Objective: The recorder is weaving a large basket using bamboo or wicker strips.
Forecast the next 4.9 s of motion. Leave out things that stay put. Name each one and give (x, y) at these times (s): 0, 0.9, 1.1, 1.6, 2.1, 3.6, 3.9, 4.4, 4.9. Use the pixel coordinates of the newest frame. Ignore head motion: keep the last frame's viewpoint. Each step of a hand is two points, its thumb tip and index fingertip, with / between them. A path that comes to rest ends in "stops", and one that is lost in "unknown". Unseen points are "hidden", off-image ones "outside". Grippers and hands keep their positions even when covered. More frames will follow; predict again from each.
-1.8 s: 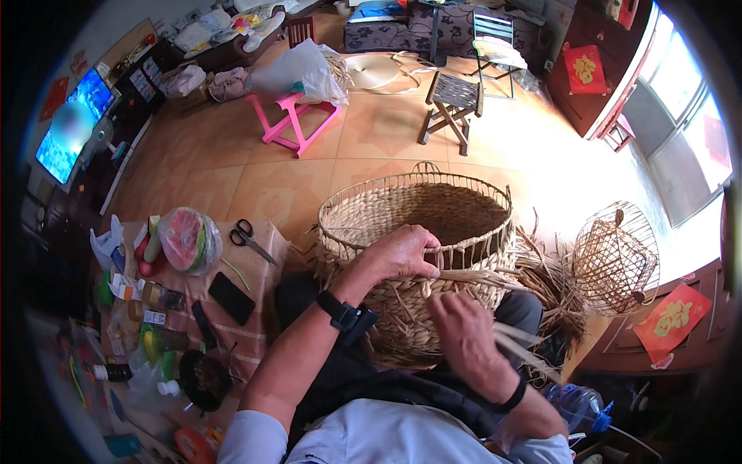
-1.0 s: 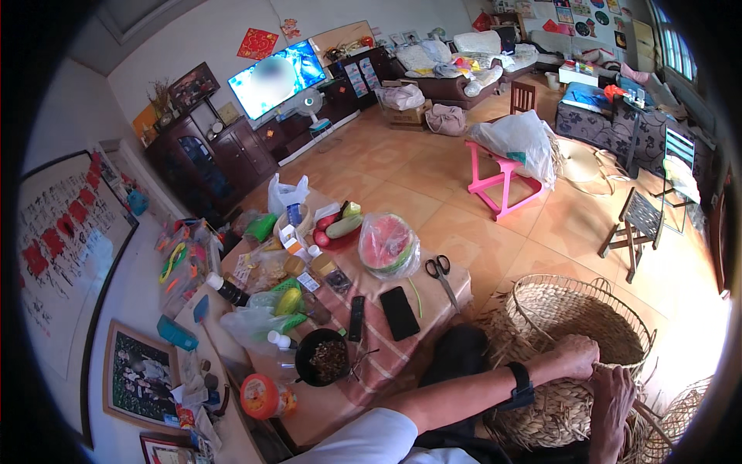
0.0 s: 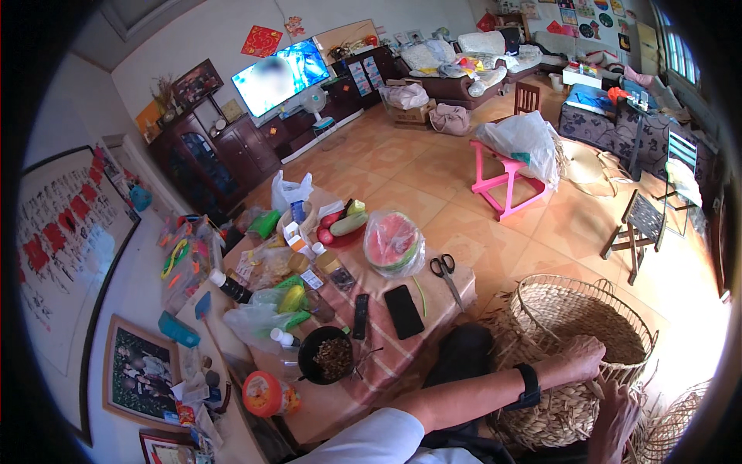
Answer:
dried straw weaving strand: (603, 383) (596, 378) (599, 400) (588, 394) (599, 388) (594, 377) (601, 376) (602, 376) (598, 391)
left hand: (592, 367)/(589, 362) (589, 351)/(586, 354) (593, 337)/(594, 335) (595, 360)/(608, 325) (585, 373)/(585, 356) (582, 376)/(581, 379) (589, 382)/(593, 369) stops
right hand: (607, 397)/(610, 391) (590, 413)/(601, 386) (610, 405)/(610, 397) (603, 352)/(604, 352) (623, 335)/(625, 333) (589, 392)/(597, 377) (593, 389)/(599, 387) (591, 401)/(603, 398) (602, 418)/(606, 401)

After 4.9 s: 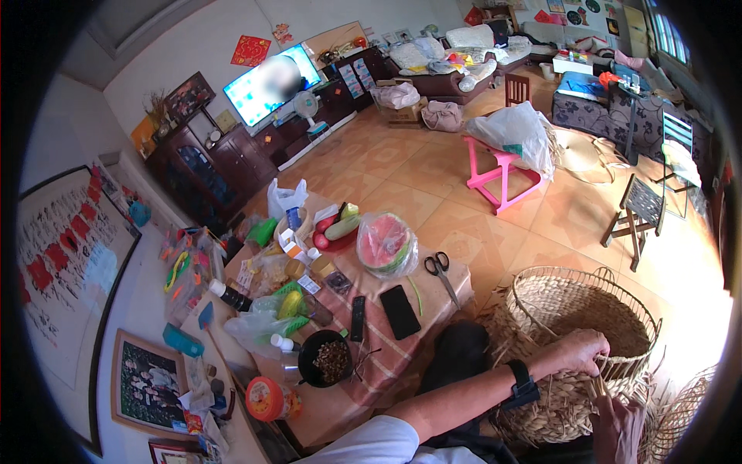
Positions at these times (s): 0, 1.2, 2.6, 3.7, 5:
dried straw weaving strand: (599, 386) (600, 425) (593, 396) (607, 365) (608, 370)
left hand: (590, 376)/(600, 358) (592, 372)/(593, 360) (593, 373)/(592, 367) (598, 369)/(591, 361) (600, 364)/(600, 362)
right hand: (604, 413)/(609, 397) (650, 394)/(653, 391) (590, 405)/(599, 395) (614, 389)/(617, 375) (607, 381)/(608, 370)

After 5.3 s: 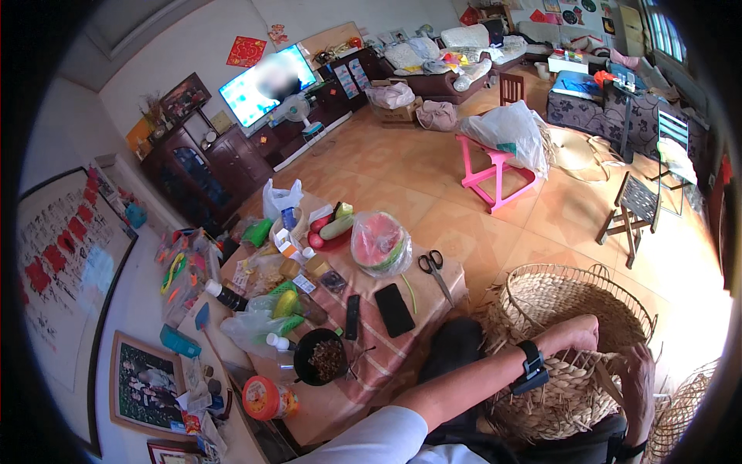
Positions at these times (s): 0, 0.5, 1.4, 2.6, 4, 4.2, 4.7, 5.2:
dried straw weaving strand: (607, 380) (598, 362) (567, 345) (594, 329) (611, 341) (584, 372) (570, 362) (561, 340)
left hand: (590, 354)/(590, 348) (589, 356)/(578, 351) (548, 370)/(551, 353) (557, 370)/(559, 356) (552, 374)/(562, 372) (552, 378)/(566, 378) (560, 372)/(564, 358) (562, 373)/(568, 359)
right hand: (621, 365)/(628, 355) (621, 365)/(627, 361) (581, 356)/(584, 354) (617, 290)/(613, 300) (576, 386)/(580, 364) (573, 391)/(577, 368) (568, 384)/(575, 373) (564, 387)/(575, 377)

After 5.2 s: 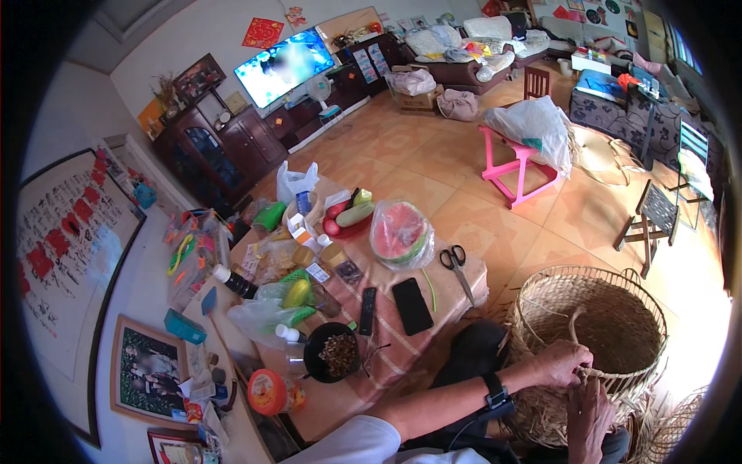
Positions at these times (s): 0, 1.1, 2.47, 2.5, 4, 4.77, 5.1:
dried straw weaving strand: (577, 348) (575, 403) (564, 408) (565, 408) (605, 422) (587, 382) (585, 373)
left hand: (575, 382)/(582, 368) (570, 385)/(578, 371) (572, 387)/(576, 382) (572, 387)/(576, 383) (592, 375)/(585, 378) (584, 369)/(585, 368) (592, 337)/(590, 329)
right hand: (576, 397)/(588, 388) (563, 440)/(562, 426) (559, 422)/(572, 418) (559, 424)/(571, 420) (588, 389)/(591, 381) (590, 396)/(597, 390) (584, 357)/(591, 352)

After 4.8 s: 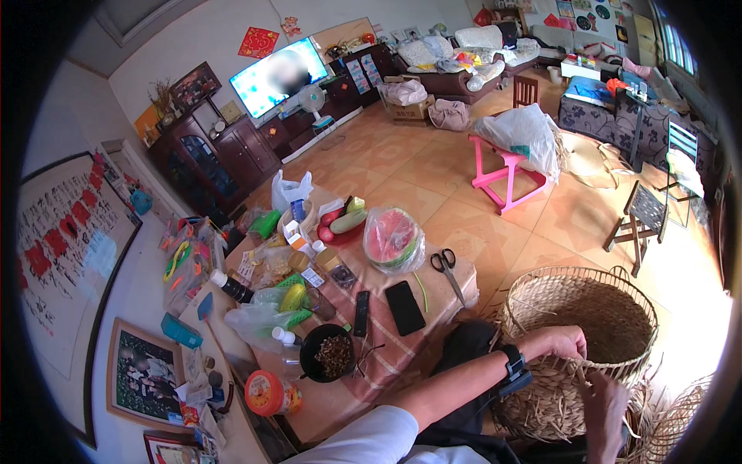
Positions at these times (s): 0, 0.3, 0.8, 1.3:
dried straw weaving strand: (582, 377) (580, 368) (588, 343) (614, 344)
left hand: (578, 365)/(579, 364) (585, 333)/(582, 325) (575, 361)/(570, 344) (577, 381)/(580, 364)
right hand: (586, 390)/(592, 384) (578, 352)/(585, 348) (594, 334)/(597, 338) (639, 326)/(640, 304)

